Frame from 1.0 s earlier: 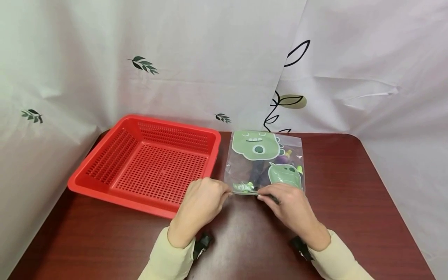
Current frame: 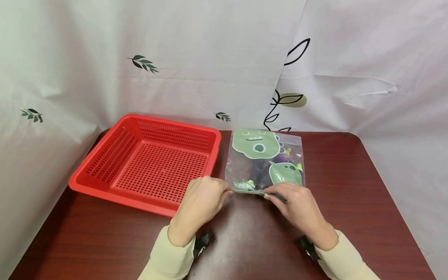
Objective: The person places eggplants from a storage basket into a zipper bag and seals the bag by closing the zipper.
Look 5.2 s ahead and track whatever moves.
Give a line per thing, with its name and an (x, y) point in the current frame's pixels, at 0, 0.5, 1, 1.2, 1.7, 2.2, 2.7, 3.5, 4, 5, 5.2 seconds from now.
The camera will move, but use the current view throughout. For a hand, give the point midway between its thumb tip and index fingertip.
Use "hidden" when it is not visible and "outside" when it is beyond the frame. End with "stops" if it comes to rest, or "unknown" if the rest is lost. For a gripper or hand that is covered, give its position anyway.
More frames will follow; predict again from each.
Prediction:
right hand: (263, 197) (265, 198) (266, 198) (267, 198) (268, 199) (270, 199) (272, 199) (275, 201) (278, 201) (285, 201) (287, 201)

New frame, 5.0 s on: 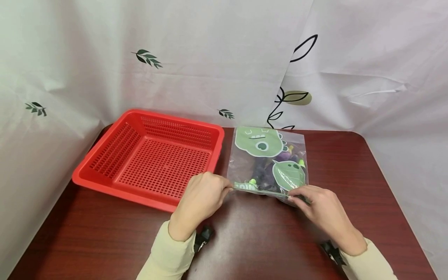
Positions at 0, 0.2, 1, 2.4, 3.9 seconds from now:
right hand: (288, 200) (290, 200) (296, 201) (311, 204) unknown

